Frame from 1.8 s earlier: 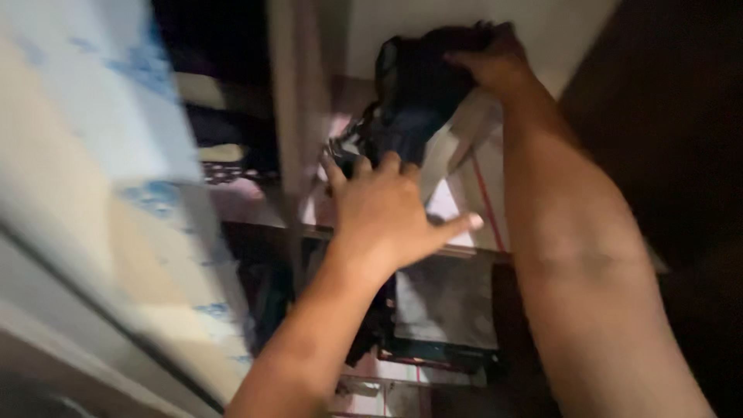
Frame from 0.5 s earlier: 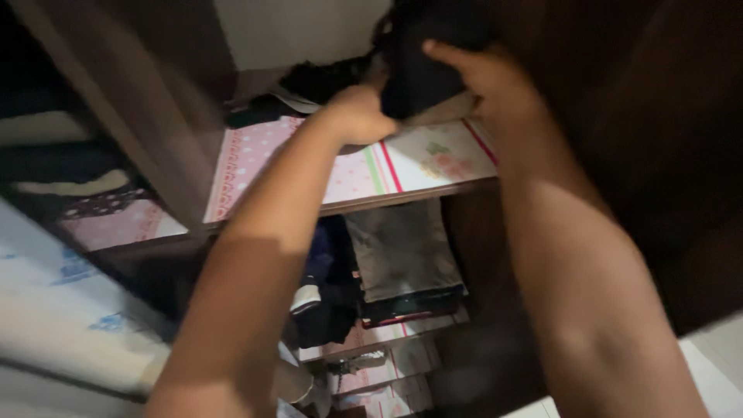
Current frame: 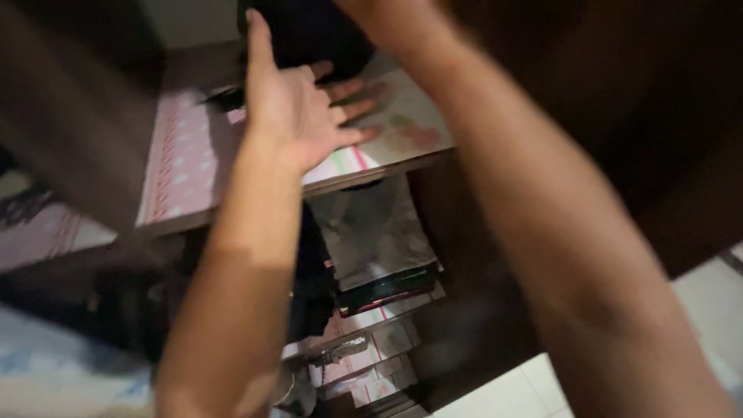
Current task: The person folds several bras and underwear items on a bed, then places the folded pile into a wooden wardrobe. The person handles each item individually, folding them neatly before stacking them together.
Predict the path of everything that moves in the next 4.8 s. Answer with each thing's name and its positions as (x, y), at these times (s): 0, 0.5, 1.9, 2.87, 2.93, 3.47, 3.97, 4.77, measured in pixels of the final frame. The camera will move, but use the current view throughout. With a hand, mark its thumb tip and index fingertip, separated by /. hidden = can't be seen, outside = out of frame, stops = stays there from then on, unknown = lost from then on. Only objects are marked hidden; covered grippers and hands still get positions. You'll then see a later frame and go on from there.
stack of black and beige bras: (308, 41) (324, 82) (424, 59) (449, 49) (454, 50) (446, 44) (427, 35) (461, 64)
left hand: (256, 16)/(328, 60) (200, 8)/outside (437, 26)/outside (430, 56)/outside (432, 75)/outside (422, 4)/outside outside (468, 23)/outside

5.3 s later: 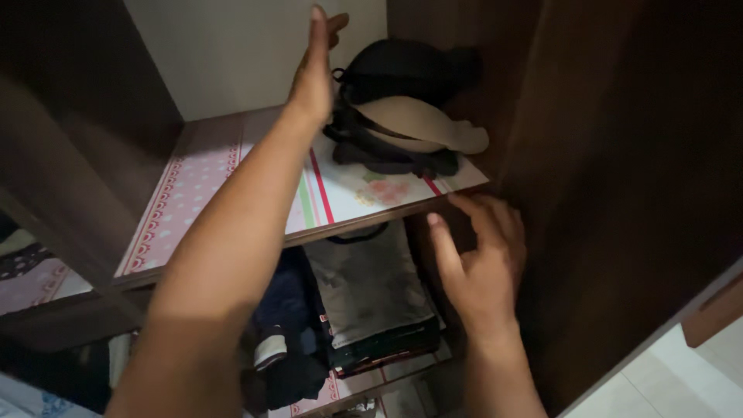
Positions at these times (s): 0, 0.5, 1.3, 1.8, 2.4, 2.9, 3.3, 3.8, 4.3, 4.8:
stack of black and beige bras: (401, 110) (422, 131) (398, 108) (402, 101) (402, 112) (401, 119) (394, 115) (395, 114) (393, 122) (389, 129)
left hand: (325, 19)/(352, 11) (413, 136)/(416, 104) (384, 83)/(357, 20) (398, 77)/(384, 17) (401, 74)/(395, 43) (406, 66)/(396, 48) unknown
right hand: (434, 219)/(452, 199) (434, 222)/(449, 201) (458, 43)/(455, 12) (468, 37)/outside (438, 78)/(459, 40) (453, 78)/(469, 42) (462, 94)/(464, 70) (442, 103)/(454, 79) (458, 124)/(443, 61) (400, 180)/(429, 139)

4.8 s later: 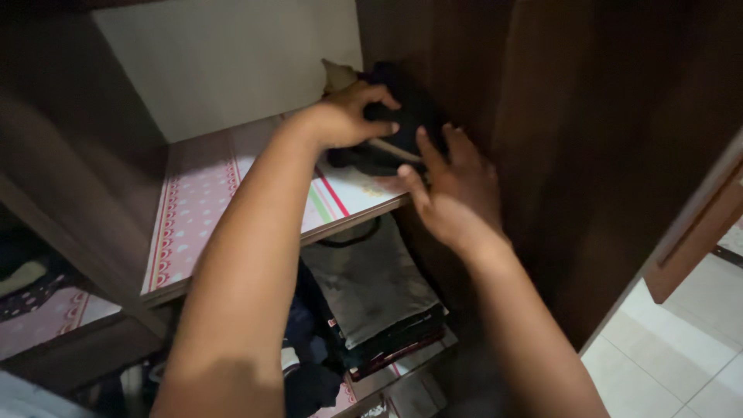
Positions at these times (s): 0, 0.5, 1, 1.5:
stack of black and beige bras: (389, 125) (400, 115) (405, 115) (397, 106)
left hand: (392, 129)/(393, 107) (379, 66)/(374, 62) (356, 54)/(355, 42) (351, 131)/(342, 133)
right hand: (402, 172)/(423, 132) (403, 163)/(448, 100) (434, 217)/(471, 175) (424, 108)/(475, 65)

